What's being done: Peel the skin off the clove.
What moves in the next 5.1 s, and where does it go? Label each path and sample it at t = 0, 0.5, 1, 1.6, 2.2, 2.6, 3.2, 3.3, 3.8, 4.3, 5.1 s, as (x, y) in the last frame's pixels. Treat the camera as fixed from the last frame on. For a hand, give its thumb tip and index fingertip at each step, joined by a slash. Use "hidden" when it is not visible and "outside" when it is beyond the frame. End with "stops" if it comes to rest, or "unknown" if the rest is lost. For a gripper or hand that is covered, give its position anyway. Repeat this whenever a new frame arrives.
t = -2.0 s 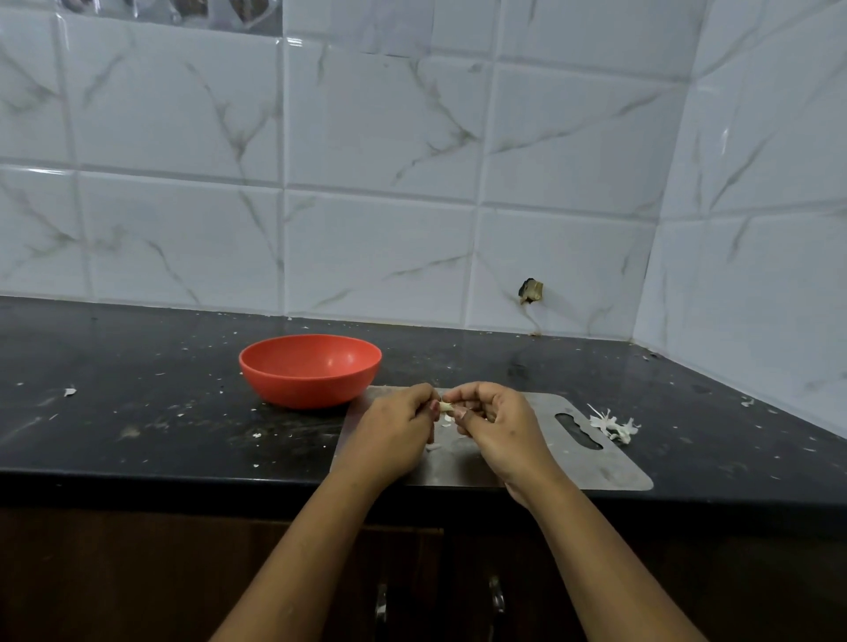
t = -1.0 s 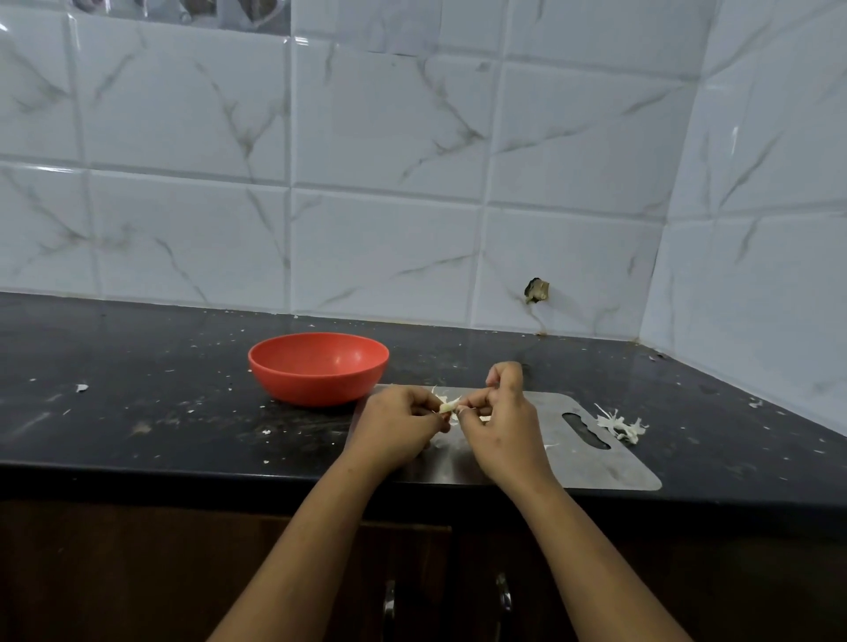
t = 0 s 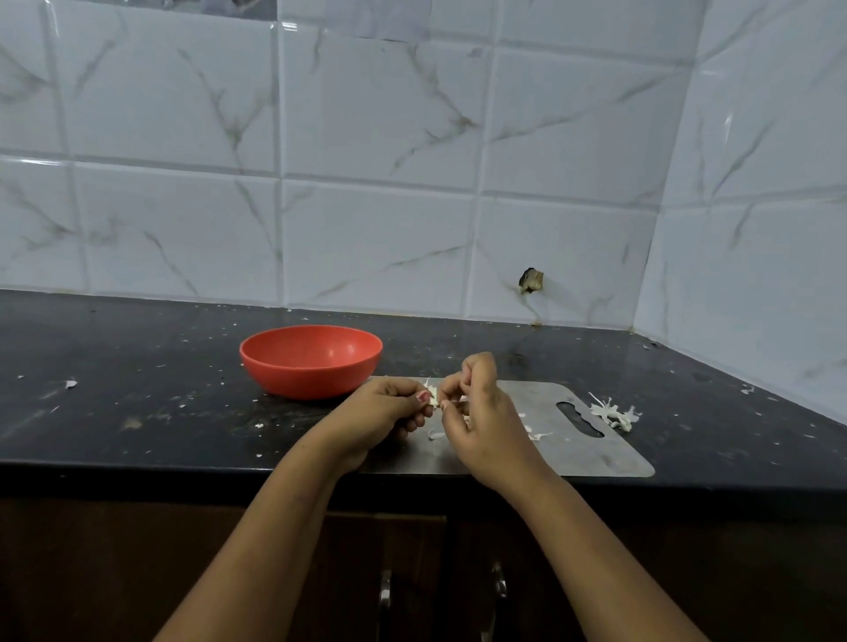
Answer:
small garlic clove: (433, 400) (423, 389) (426, 389) (426, 400) (430, 399) (433, 395) (436, 399) (437, 399) (439, 389) (449, 388) (443, 399)
left hand: (427, 396)/(436, 413) (420, 383)/(425, 402) (419, 383)/(430, 400) (425, 408)/(432, 393) (431, 402)/(430, 392) (428, 397)/(430, 399) (429, 396)/(436, 403) (429, 396)/(434, 406) (440, 395)/(431, 396) (430, 387)/(435, 390) (438, 397)/(442, 404)
right hand: (447, 397)/(459, 381) (440, 382)/(451, 368) (460, 379)/(470, 363) (493, 392)/(469, 382) (434, 396)/(429, 390) (440, 394)/(432, 388) (440, 397)/(430, 386) (438, 399)/(428, 387) (449, 384)/(442, 380) (451, 388)/(442, 380) (447, 405)/(437, 385)

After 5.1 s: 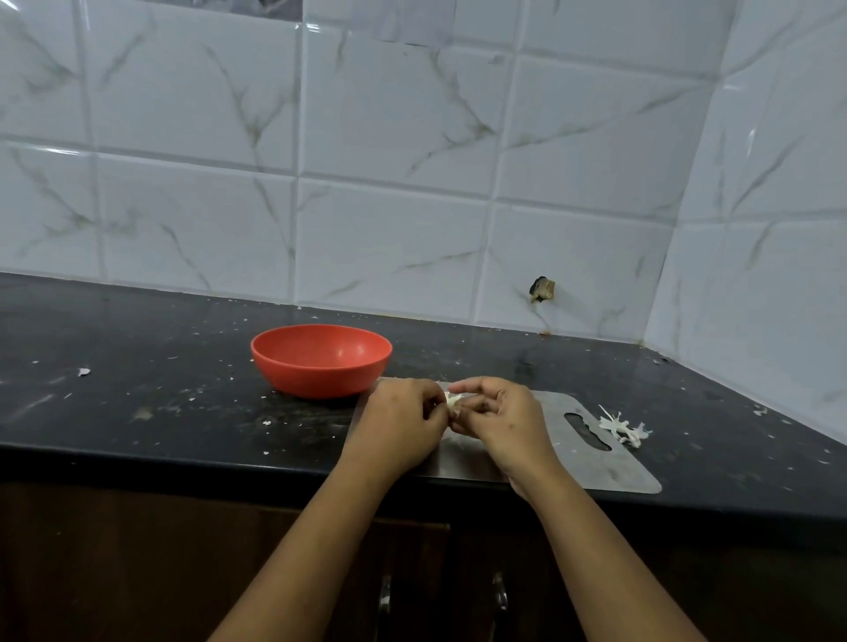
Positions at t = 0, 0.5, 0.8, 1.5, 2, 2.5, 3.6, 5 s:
small garlic clove: (451, 405) (449, 407) (452, 402) (450, 402) (367, 331) hidden hidden hidden
left hand: (446, 404)/(450, 410) (446, 401)/(442, 413) (439, 401)/(446, 414) (445, 395)/(437, 416) (377, 384)/(377, 406) (379, 400)/(393, 400) (388, 402)/(416, 383) (438, 419)/(453, 416)
right hand: (455, 412)/(446, 391) (455, 415)/(440, 395) (456, 398)/(446, 388) (445, 407)/(438, 399) (369, 329)/(363, 328) (420, 338)/(400, 342) (445, 392)/(422, 393) (459, 429)/(448, 433)

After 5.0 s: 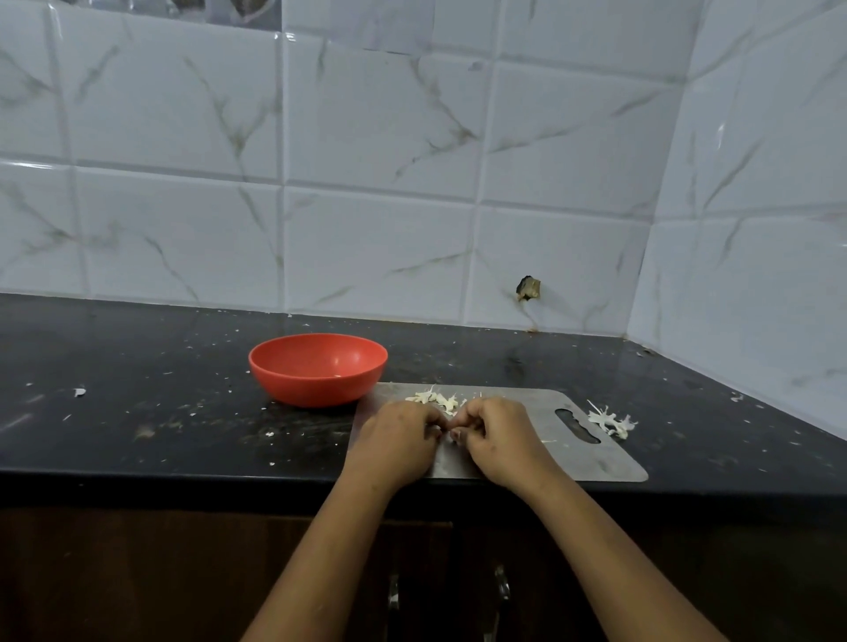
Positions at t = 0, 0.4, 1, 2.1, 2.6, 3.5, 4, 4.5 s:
small garlic clove: (447, 428) (444, 432) (441, 426) (436, 409) (444, 401) stops
left hand: (436, 421)/(450, 417) (436, 427)/(455, 424) (438, 424)/(442, 421) (435, 407)/(432, 409) (438, 403)/(439, 410) (438, 400)/(444, 404) (440, 407)/(444, 419) (432, 398)/(443, 408)
right hand: (457, 429)/(446, 435) (458, 429)/(450, 434) (449, 424)/(440, 421) (436, 417)/(438, 409) (444, 405)/(446, 400) (446, 409)/(440, 395) stops

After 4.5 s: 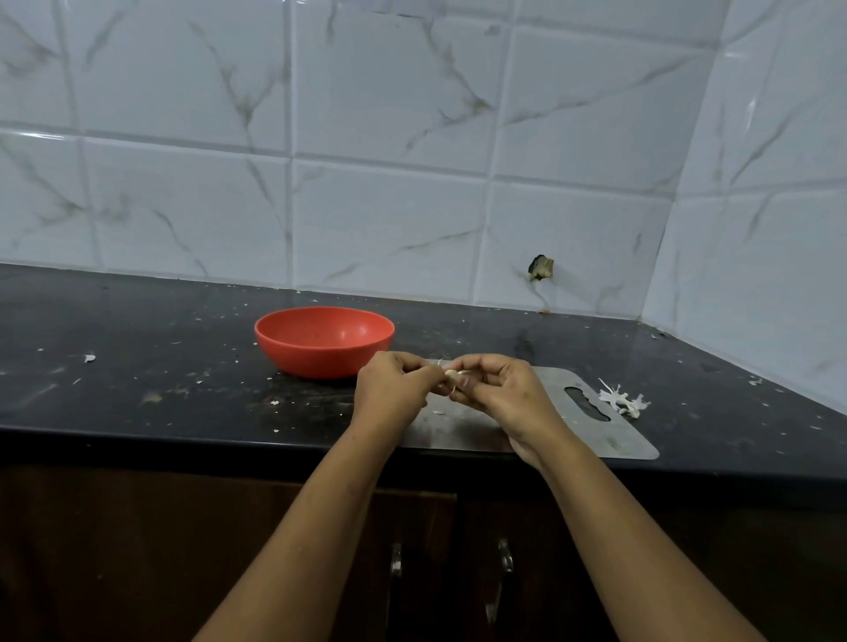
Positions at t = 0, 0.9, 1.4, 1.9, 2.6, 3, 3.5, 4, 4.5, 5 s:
left hand: (439, 371)/(450, 381) (445, 372)/(452, 366) (438, 378)/(452, 384) (455, 385)/(459, 383) (450, 368)/(448, 365) (463, 381)/(459, 377) (459, 376)/(452, 380) stops
right hand: (450, 380)/(442, 370) (463, 368)/(452, 374) (465, 383)/(449, 397) (469, 389)/(465, 407) (461, 394)/(465, 402) (471, 376)/(463, 373) (462, 391)/(457, 385) (468, 387)/(458, 383) (472, 388)/(466, 377) (474, 391)/(454, 397)

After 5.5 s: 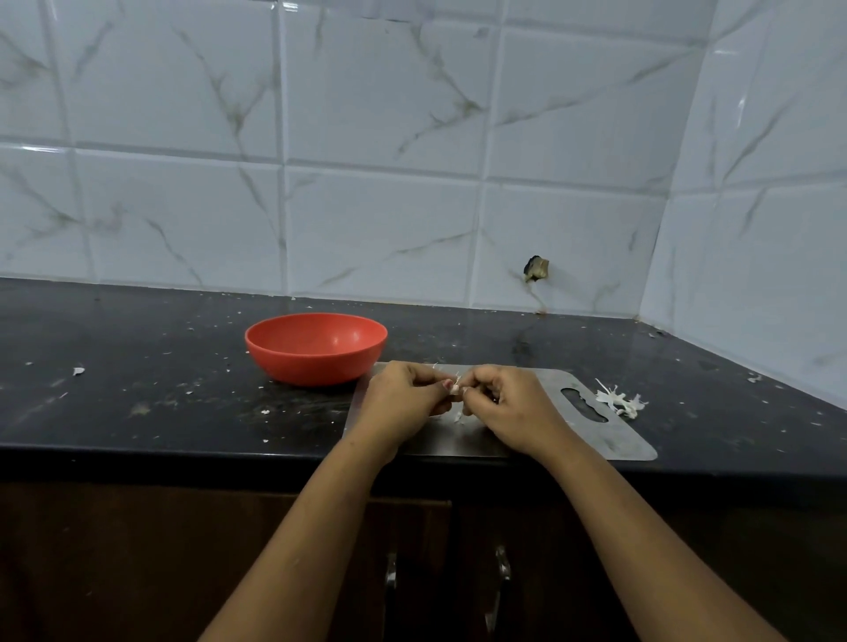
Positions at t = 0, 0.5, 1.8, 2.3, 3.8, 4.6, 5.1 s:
small garlic clove: (454, 388) (439, 372) (459, 381) (459, 384) (455, 383) (460, 388) (459, 390)
left hand: (451, 384)/(464, 384) (437, 370)/(442, 372) (455, 386)/(459, 378) (453, 382)/(459, 378) (453, 389)/(451, 388) stops
right hand: (461, 389)/(451, 399) (474, 378)/(463, 386) (467, 376)/(462, 374) (469, 384)/(465, 393) (457, 387)/(450, 380) (462, 390)/(454, 398) (464, 387)/(455, 395)

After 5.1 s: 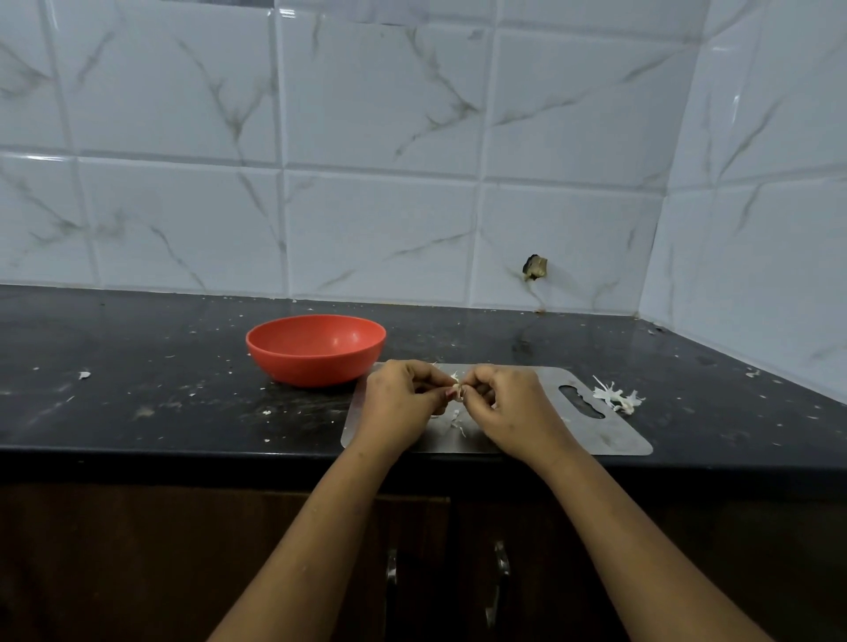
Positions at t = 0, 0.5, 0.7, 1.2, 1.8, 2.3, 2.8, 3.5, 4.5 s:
left hand: (449, 391)/(451, 385) (454, 391)/(452, 386) (455, 389)/(454, 384) (455, 386)/(455, 382) (449, 392)/(453, 371) (450, 393)/(448, 363) (457, 396)/(449, 356) (453, 386)/(457, 384) (454, 386)/(465, 391)
right hand: (461, 386)/(453, 393) (462, 385)/(452, 390) (463, 384)/(454, 392) (461, 380)/(457, 388) (488, 366)/(475, 373) (453, 384)/(445, 373) (449, 386)/(449, 374) (448, 392)/(459, 387) (451, 386)/(465, 382)

